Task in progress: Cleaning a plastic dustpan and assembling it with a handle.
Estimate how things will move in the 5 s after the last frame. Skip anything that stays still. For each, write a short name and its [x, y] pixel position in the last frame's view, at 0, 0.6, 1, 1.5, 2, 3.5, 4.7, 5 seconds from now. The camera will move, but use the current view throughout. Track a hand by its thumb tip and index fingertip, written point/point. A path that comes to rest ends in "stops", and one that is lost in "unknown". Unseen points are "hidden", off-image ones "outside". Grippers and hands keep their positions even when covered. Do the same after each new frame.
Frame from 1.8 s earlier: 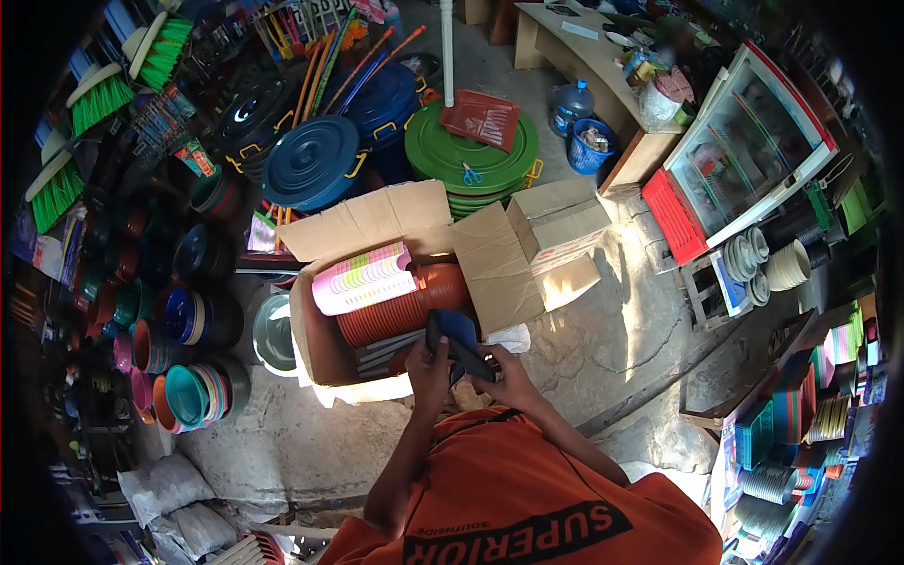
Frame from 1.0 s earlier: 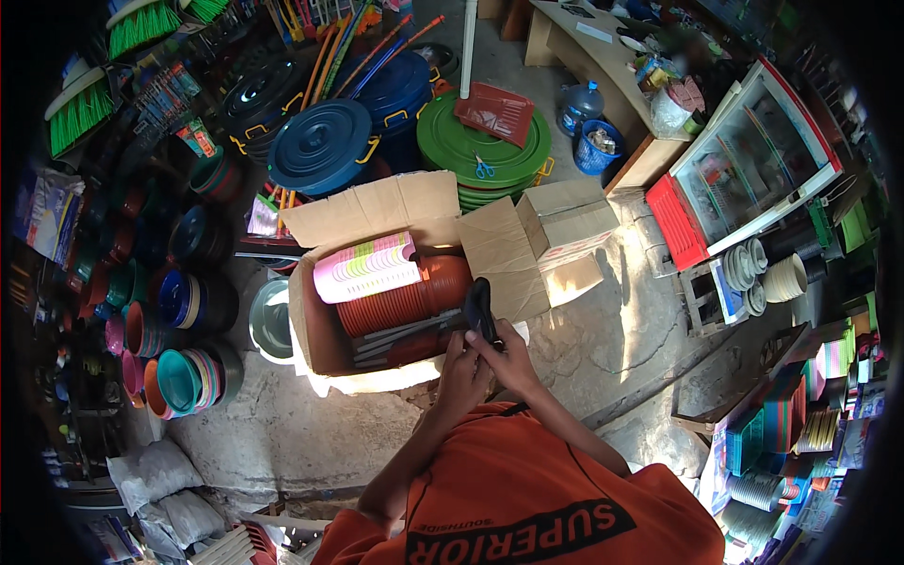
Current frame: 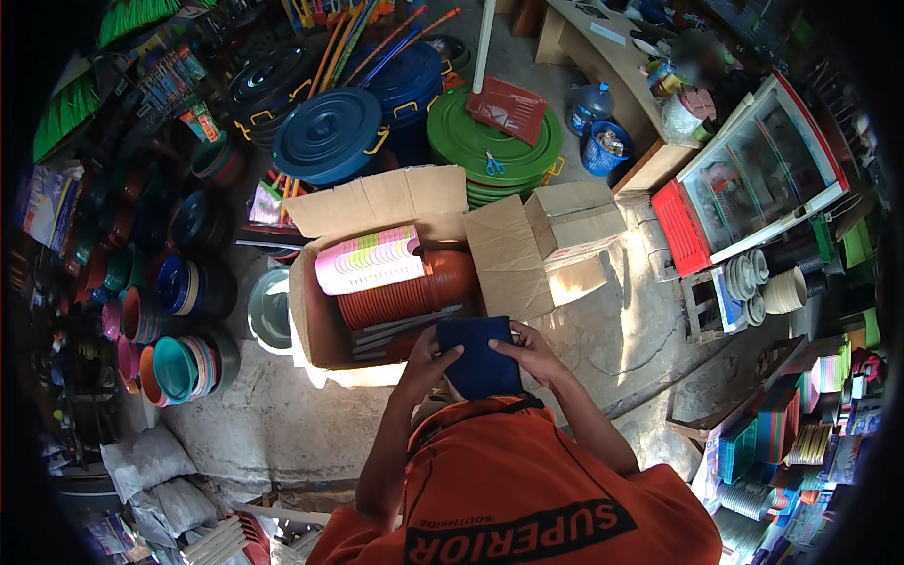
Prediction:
dark blue cloth: [477, 355] [458, 366] [446, 378] [442, 372] [447, 342] [484, 335] [485, 331] [400, 409]
maroon plastic dustpan: [407, 343] [407, 343] [407, 343] [407, 343] [424, 331] [382, 341] [459, 406] [458, 382]
left hand: [460, 345]/[450, 324] [473, 382]/[458, 335] [451, 384]/[440, 352] [421, 357]/[420, 352] [400, 358]/[391, 363] [372, 372]/[367, 334] [379, 383]/[401, 373] [358, 395]/[385, 374]
right hand: [493, 345]/[490, 330] [477, 387]/[469, 334] [447, 400]/[446, 384] [436, 374]/[438, 377] [441, 336]/[444, 341] [487, 328]/[482, 331] [456, 366]/[481, 326] [393, 440]/[394, 406]

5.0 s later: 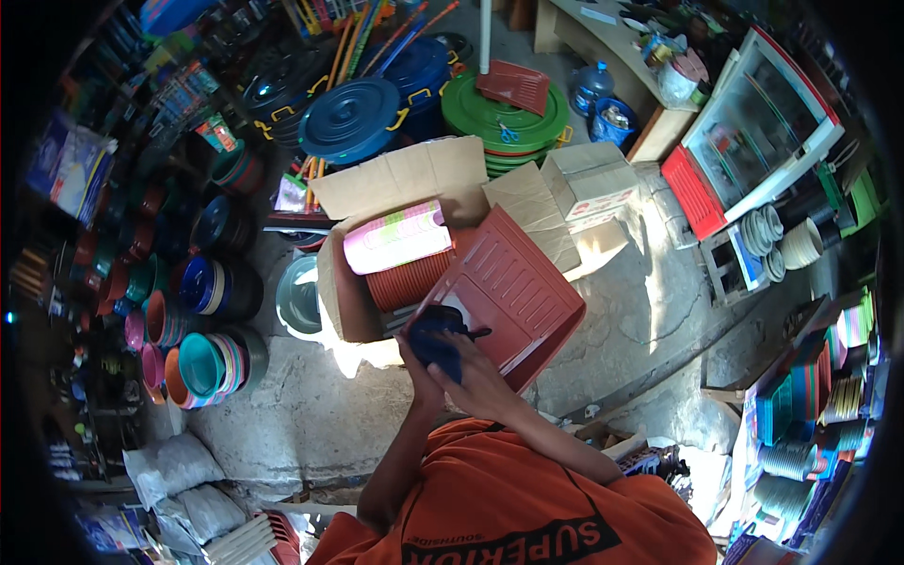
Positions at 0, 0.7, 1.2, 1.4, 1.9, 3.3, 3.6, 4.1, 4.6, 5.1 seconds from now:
dark blue cloth: [439, 339] [403, 332] [362, 370] [387, 340] [412, 300] [434, 248] [332, 360] [372, 292] [424, 317] [377, 388]
maroon plastic dustpan: [497, 301] [443, 329] [419, 327] [444, 323] [428, 321] [442, 340] [396, 297] [395, 314] [348, 307] [359, 308]
left hand: [394, 337]/[421, 318] [361, 374]/[378, 338] [331, 359]/[355, 327] [356, 368]/[375, 338] [333, 344]/[364, 320] [351, 349]/[375, 327] [300, 356]/[327, 325] [294, 355]/[322, 325] [256, 353]/[281, 322] [256, 351]/[283, 319]
right hand: [433, 373]/[433, 339] [387, 367]/[397, 354] [358, 406]/[359, 369] [366, 375]/[376, 355] [433, 344]/[423, 296] [425, 296]/[428, 253] [364, 397]/[331, 359] [379, 344]/[365, 287] [431, 370]/[421, 323] [397, 432]/[374, 393]

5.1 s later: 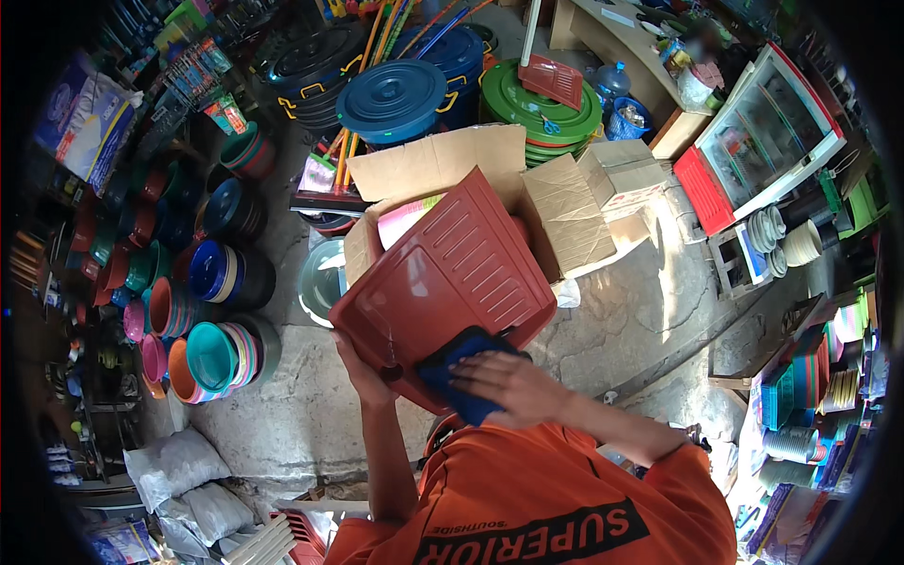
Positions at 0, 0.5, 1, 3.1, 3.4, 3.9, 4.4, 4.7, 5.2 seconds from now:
dark blue cloth: [465, 370] [456, 378] [447, 369] [454, 324] [526, 318] [566, 267] [456, 318] [495, 278] [455, 283]
maroon plastic dustpan: [442, 287] [461, 295] [446, 298] [420, 263] [436, 268] [431, 256] [439, 266] [450, 283] [486, 284]
left hand: [329, 336]/[355, 299] [363, 326]/[388, 303] [363, 330]/[393, 307] [399, 332]/[427, 292] [372, 324]/[386, 287] [404, 371]/[397, 312] [389, 358]/[406, 327] [403, 368]/[412, 340] [430, 371]/[436, 354]
right hand: [486, 414]/[462, 375] [470, 407]/[458, 379] [467, 411]/[441, 367] [465, 390]/[445, 327] [520, 368]/[514, 314] [562, 288]/[552, 259] [462, 370]/[439, 311] [480, 331]/[479, 272] [445, 355]/[424, 287]

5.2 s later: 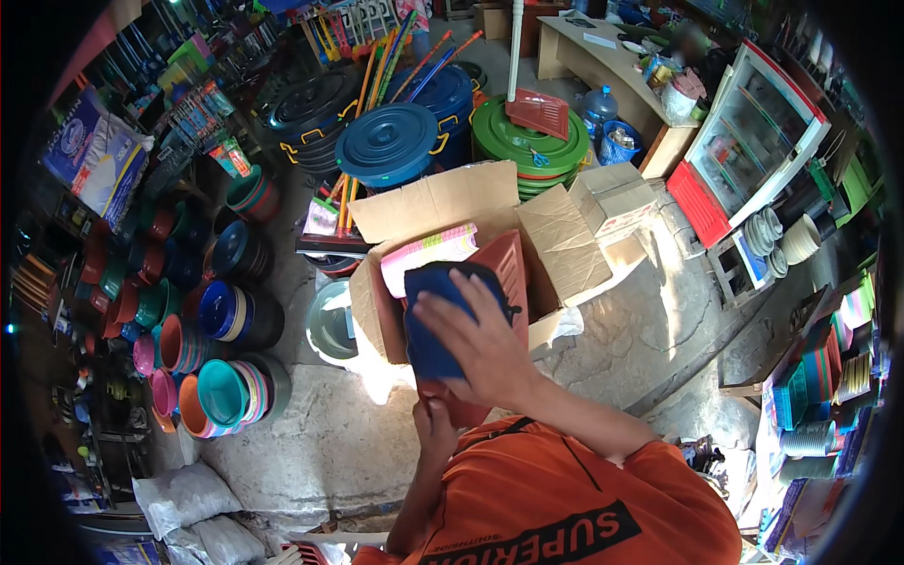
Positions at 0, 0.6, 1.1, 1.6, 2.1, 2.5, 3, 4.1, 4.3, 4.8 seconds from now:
dark blue cloth: [449, 314] [502, 276] [504, 302] [547, 332] [588, 356] [548, 375] [555, 338] [541, 328] [540, 332] [543, 373]
maroon plastic dustpan: [483, 314] [449, 371] [456, 381] [474, 390] [469, 394] [480, 408] [507, 376] [496, 370] [494, 368] [487, 397]
left hand: [433, 397]/[439, 382] [419, 436]/[391, 414] [378, 441]/[403, 411] [394, 408]/[403, 389] [405, 416]/[418, 411] [430, 408]/[438, 402] [435, 335]/[452, 337] [433, 364]/[433, 357] [421, 364]/[424, 358] [412, 367]/[408, 360]
right hand: [443, 380]/[420, 317] [495, 317]/[493, 268] [497, 331]/[494, 289] [526, 327]/[540, 334] [613, 327]/[593, 334] [539, 372]/[536, 377] [542, 346]/[544, 345] [528, 341]/[534, 333] [528, 342]/[532, 336] [529, 379]/[531, 377]

